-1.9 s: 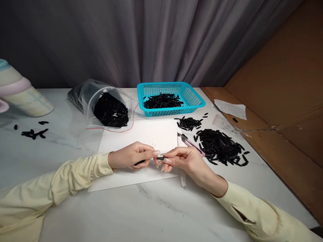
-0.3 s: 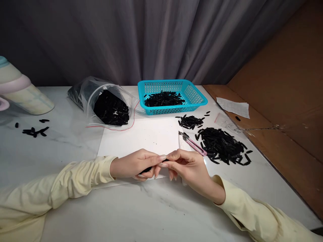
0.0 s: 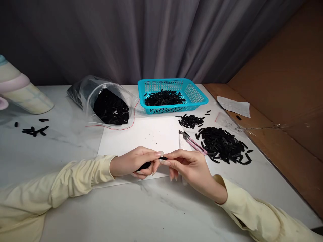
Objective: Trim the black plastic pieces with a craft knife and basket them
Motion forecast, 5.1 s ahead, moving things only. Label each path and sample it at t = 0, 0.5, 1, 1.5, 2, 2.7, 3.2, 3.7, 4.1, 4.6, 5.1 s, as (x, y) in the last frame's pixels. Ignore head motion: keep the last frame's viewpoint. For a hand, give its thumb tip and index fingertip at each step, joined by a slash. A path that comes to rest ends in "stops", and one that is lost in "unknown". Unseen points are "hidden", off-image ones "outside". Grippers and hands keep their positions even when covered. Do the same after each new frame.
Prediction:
small black plastic piece: (163, 158) (162, 158) (163, 160) (163, 161) (162, 157) (162, 157) (163, 153) stops
handful of black plastic pieces: (144, 166) (144, 166) (144, 169) (144, 168) (144, 165) (144, 164) (144, 162) (143, 162) (144, 161) (143, 161) (145, 152)
left hand: (163, 153)/(154, 172) (162, 153)/(153, 171) (162, 156)/(152, 175) (163, 155)/(153, 170) (163, 151)/(155, 163) (162, 150)/(154, 163) (162, 148)/(158, 159) (161, 151)/(158, 154) stops
right hand: (163, 160)/(163, 161) (167, 159)/(164, 166) (167, 159)/(166, 164) (166, 160)/(166, 165) (166, 156)/(167, 164) (166, 156)/(167, 164) (167, 155)/(166, 157) (168, 154)/(166, 152) (169, 152)/(168, 155) (168, 157)/(170, 156) (168, 158)/(170, 157)

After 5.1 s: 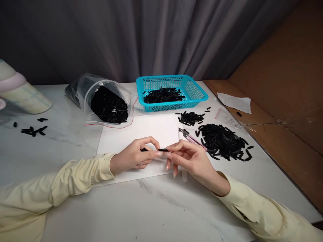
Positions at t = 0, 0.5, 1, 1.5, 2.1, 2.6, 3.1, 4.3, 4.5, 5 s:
small black plastic piece: (163, 150) (172, 90) hidden hidden hidden hidden hidden hidden hidden hidden
small black plastic piece: hidden hidden hidden hidden (144, 138) (166, 143) (165, 139) (164, 142) stops
handful of black plastic pieces: (144, 150) (138, 147) (137, 146) (137, 148) (137, 149) (138, 152) stops
left hand: (163, 152)/(157, 152) (153, 130)/(157, 142) (145, 119)/(141, 145) (144, 119)/(141, 147) (152, 128)/(153, 149) (157, 145)/(165, 146) (157, 142)/(166, 139) (158, 145)/(168, 148) (157, 145)/(165, 145) (158, 145)/(164, 148)
right hand: (167, 155)/(169, 155) (169, 95)/(167, 88) (145, 141)/(138, 147) (145, 142)/(140, 147) (148, 139)/(145, 140) (167, 146)/(170, 146) (168, 145)/(169, 142) (162, 145)/(170, 148) (163, 143)/(166, 146) (169, 145)/(163, 145)

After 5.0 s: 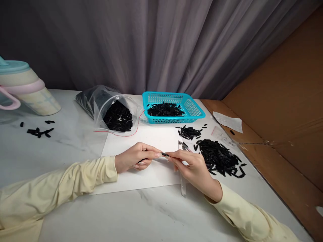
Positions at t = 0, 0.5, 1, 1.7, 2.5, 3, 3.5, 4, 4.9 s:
small black plastic piece: (165, 155) (164, 155) (164, 156) (164, 155) (163, 156) (164, 157) (164, 157) (163, 160) (162, 163)
handful of black plastic pieces: (141, 161) (144, 159) (144, 159) (144, 159) (146, 151) (146, 151) (146, 152) (145, 153) hidden
left hand: (161, 156)/(166, 159) (161, 153)/(164, 161) (162, 152)/(165, 162) (161, 153)/(164, 160) (161, 157)/(165, 161) (162, 155)/(163, 163) (163, 154)/(162, 165) (162, 156)/(162, 165) (162, 157)/(157, 172)
right hand: (171, 156)/(165, 156) (172, 158)/(165, 157) (174, 156)/(165, 159) (172, 158)/(164, 157) (166, 160)/(158, 152) (165, 161)/(158, 156) (166, 160)/(162, 167) (165, 164)/(162, 170) (167, 166)/(168, 174)

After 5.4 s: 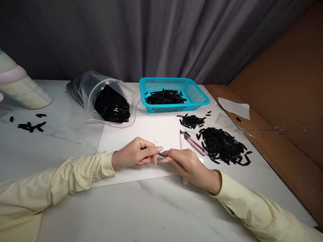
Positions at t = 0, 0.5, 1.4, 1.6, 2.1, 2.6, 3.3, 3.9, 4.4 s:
small black plastic piece: hidden hidden hidden hidden (162, 149) (169, 152) (167, 154) (165, 154) (164, 152)
handful of black plastic pieces: hidden (143, 156) (135, 150) (134, 150) (142, 151) hidden hidden (145, 149) (145, 147)
left hand: (162, 149)/(154, 166) (160, 144)/(150, 164) (150, 124)/(143, 143) (151, 124)/(143, 141) (161, 145)/(149, 157) (161, 153)/(146, 159) (164, 157)/(146, 163) (163, 156)/(168, 155) (164, 152)/(166, 155)
right hand: (167, 159)/(164, 161) (169, 156)/(171, 163) (142, 145)/(142, 154) (136, 148)/(143, 153) (164, 154)/(162, 145) (169, 159)/(171, 149) (166, 158)/(173, 159) (164, 156)/(167, 160) (193, 148)/(181, 145)

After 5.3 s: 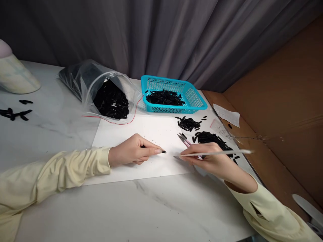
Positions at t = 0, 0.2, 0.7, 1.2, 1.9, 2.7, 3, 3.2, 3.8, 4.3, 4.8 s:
small black plastic piece: (164, 151) (163, 150) (161, 147) (162, 148) (161, 146) stops
white craft knife: (213, 153) (220, 165) (218, 169) (219, 167) (214, 179) (201, 188) (182, 190) (202, 178) (220, 156) (219, 157) (205, 154)
left hand: (162, 152)/(165, 154) (161, 150)/(164, 152) (161, 147)/(163, 154) (160, 147)/(163, 153) (160, 146)/(163, 150) (161, 144)/(161, 152) (161, 142)/(161, 151) (161, 145)/(162, 152) (161, 145)/(163, 148) stops
right hand: (183, 157)/(181, 160) (184, 158)/(183, 163) (171, 153)/(182, 162) (171, 153)/(181, 160) (171, 155)/(180, 162) (170, 157)/(168, 160) (168, 158)/(167, 166) (172, 147)/(176, 155) (174, 149)/(186, 157) (173, 150)/(186, 159) (178, 142)/(175, 142)

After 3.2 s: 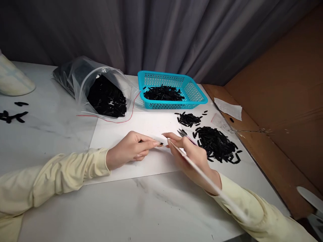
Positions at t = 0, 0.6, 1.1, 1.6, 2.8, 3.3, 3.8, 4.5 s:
small black plastic piece: (161, 144) (162, 143) (161, 143) (162, 142) (167, 150) (165, 152) (165, 149) (163, 148)
white craft knife: (203, 175) (222, 152) (221, 153) (205, 150) (166, 135) stops
left hand: (161, 142)/(161, 150) (160, 143)/(163, 146) (160, 143)/(164, 146) (160, 143)/(163, 144) (164, 150)/(164, 159) (163, 148)/(161, 155) (162, 148)/(160, 154) (162, 145)/(159, 153)
right hand: (172, 144)/(176, 152) (173, 146)/(187, 154) (172, 148)/(186, 156) (178, 138)/(175, 138) (167, 153)/(162, 149) (165, 155)/(163, 149) (165, 155)/(164, 147) (167, 151)/(163, 148)

